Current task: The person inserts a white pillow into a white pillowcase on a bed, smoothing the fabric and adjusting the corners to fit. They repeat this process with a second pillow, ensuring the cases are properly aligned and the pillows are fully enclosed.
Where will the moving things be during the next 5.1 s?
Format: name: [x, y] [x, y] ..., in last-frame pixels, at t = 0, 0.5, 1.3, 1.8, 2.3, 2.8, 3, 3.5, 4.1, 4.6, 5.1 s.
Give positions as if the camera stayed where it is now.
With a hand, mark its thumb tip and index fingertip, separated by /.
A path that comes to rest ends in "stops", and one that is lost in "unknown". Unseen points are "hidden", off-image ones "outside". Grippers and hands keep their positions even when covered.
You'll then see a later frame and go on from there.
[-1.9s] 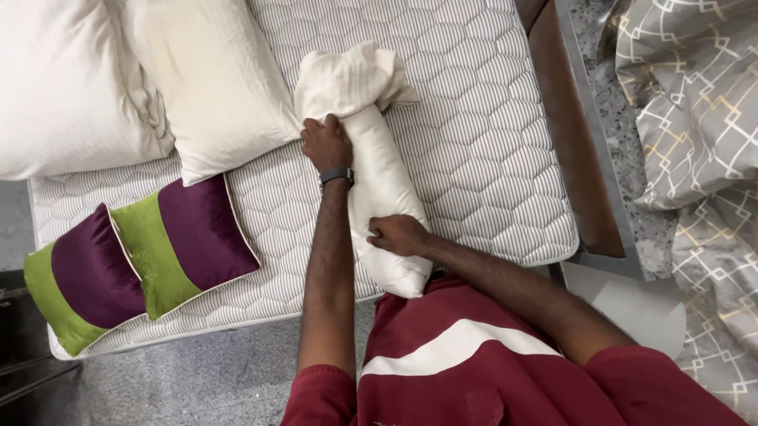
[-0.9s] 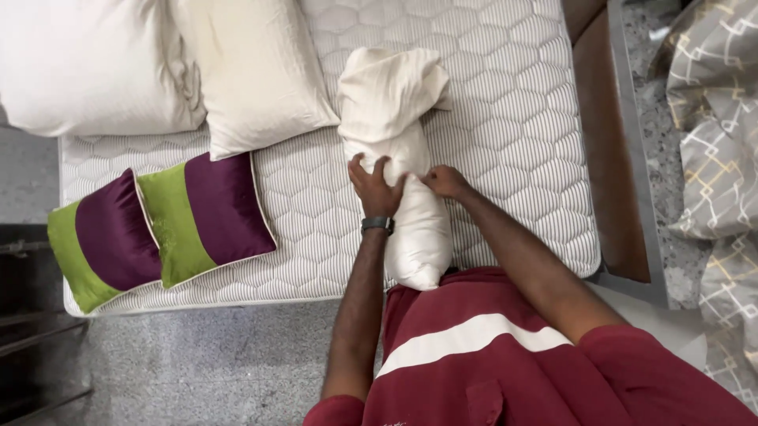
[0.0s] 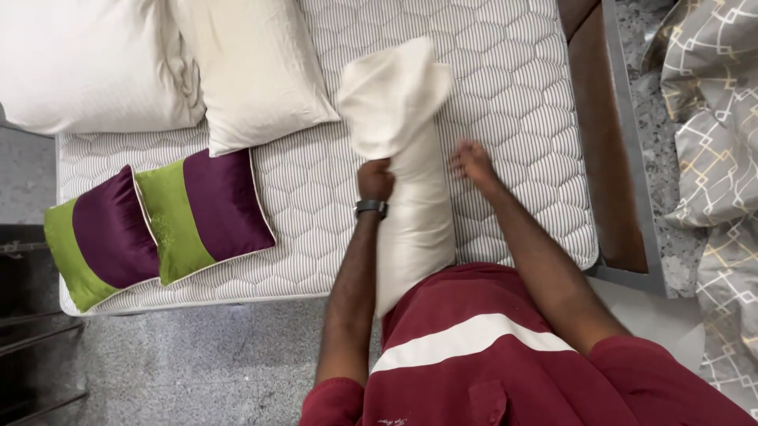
white pillow: [412, 183] [468, 198] [428, 172] [429, 141] [404, 145] [413, 153] [410, 150] [399, 163] [407, 154] [403, 157] [406, 171]
cream pillowcase: [393, 95] [525, 111] [417, 83] [395, 68] [357, 59] [350, 79] [341, 76] [354, 75] [375, 68] [374, 70] [394, 76]
left hand: [385, 172]/[388, 163] [465, 183]/[470, 183] [399, 174]/[397, 169] [348, 170]/[356, 161] [370, 132]/[351, 107] [401, 234]/[372, 223] [394, 247]/[365, 238] [396, 172]/[372, 146] [408, 170]/[387, 133] [436, 170]/[398, 129] [422, 172]/[424, 142]
right hand: [457, 145]/[455, 145] [587, 48]/[587, 55] [471, 119]/[474, 96] [478, 84]/[492, 59] [414, 120]/[420, 91] [453, 192]/[472, 168] [469, 187]/[494, 187] [387, 252]/[401, 248] [399, 199]/[398, 204] [465, 72]/[467, 75] [459, 130]/[460, 130]

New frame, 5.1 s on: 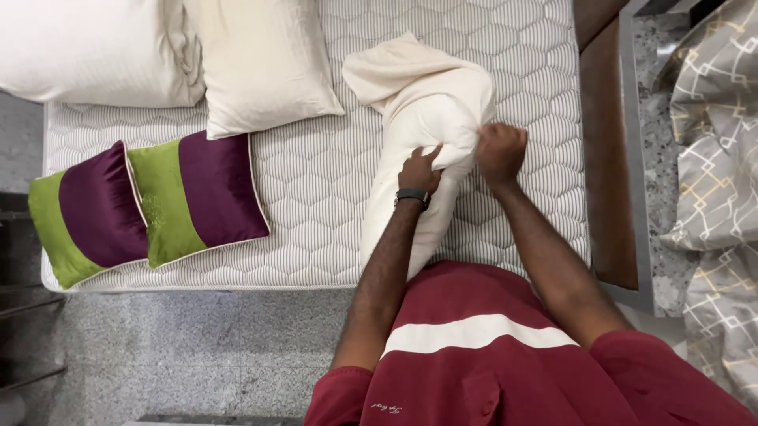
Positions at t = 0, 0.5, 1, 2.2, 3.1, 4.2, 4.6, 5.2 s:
white pillow: [422, 172] [416, 169] [418, 170] [475, 149] [445, 205] [450, 205] [454, 201] [463, 166]
cream pillowcase: [417, 73] [401, 74] [421, 88] [518, 56] [458, 129] [450, 131] [443, 135] [477, 76]
left hand: [438, 174]/[441, 143] [434, 173]/[439, 146] [437, 171]/[442, 148] [424, 139]/[428, 131] [381, 207]/[379, 206] [391, 205]/[391, 205] [407, 251]/[406, 248] [418, 155]/[408, 130]
right hand: [481, 133]/[482, 133] [470, 92]/[470, 90] [489, 137]/[489, 121] [523, 149]/[534, 131] [487, 203]/[491, 197] [505, 234]/[510, 253] [532, 234]/[522, 252] [450, 224]/[457, 232]

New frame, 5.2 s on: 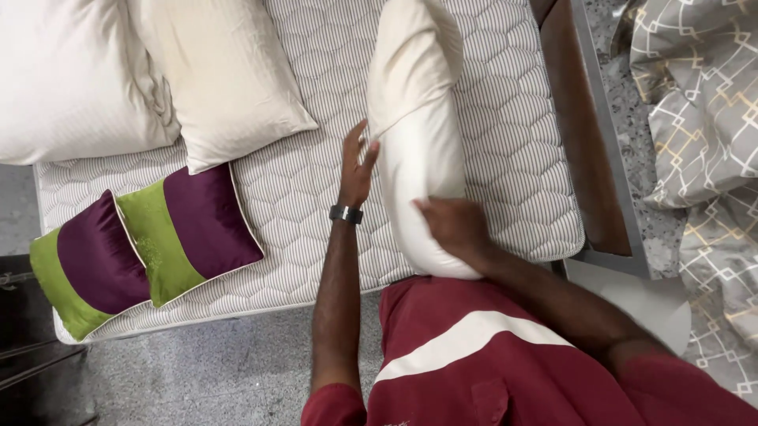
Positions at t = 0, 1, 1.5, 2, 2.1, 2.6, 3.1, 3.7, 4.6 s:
white pillow: [420, 148] [376, 175] [371, 179] [378, 178] [376, 178] [369, 180] [371, 186] [373, 177] [367, 186]
cream pillowcase: [415, 57] [335, 93] [332, 105] [335, 110] [333, 110] [332, 111] [326, 122] [336, 120] [334, 132]
left hand: [375, 145]/[364, 122] [359, 185]/[339, 180] [359, 184]/[342, 183] [358, 187]/[338, 184] [359, 189]/[345, 182] [357, 184]/[327, 178] [345, 193]/[341, 183] [347, 211]/[342, 196] [323, 219]/[311, 194]
right hand: [414, 207]/[425, 214] [356, 128]/[351, 125] [343, 147]/[338, 141] [333, 188]/[328, 183] [323, 201]/[321, 197] [350, 150]/[345, 144] [363, 171]/[346, 164] [410, 152]/[410, 153] [420, 196]/[431, 200]

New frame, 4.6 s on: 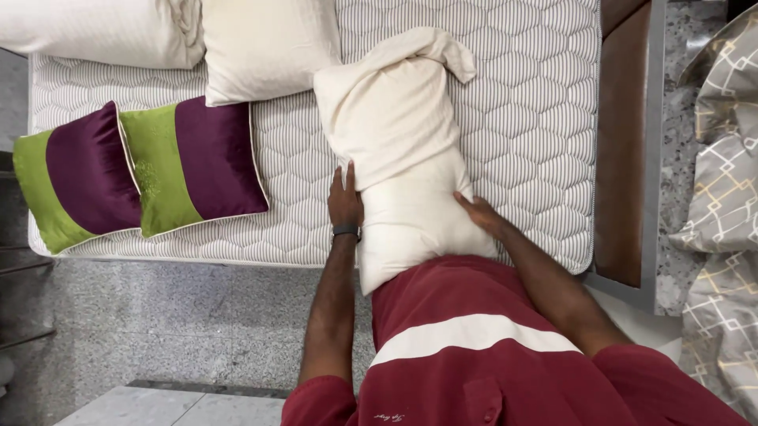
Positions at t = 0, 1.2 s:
white pillow: [405, 168] [426, 153]
cream pillowcase: [388, 104] [418, 68]
left hand: [352, 189]/[349, 161] [386, 164]/[383, 165]
right hand: [455, 193]/[460, 199] [450, 127]/[448, 97]

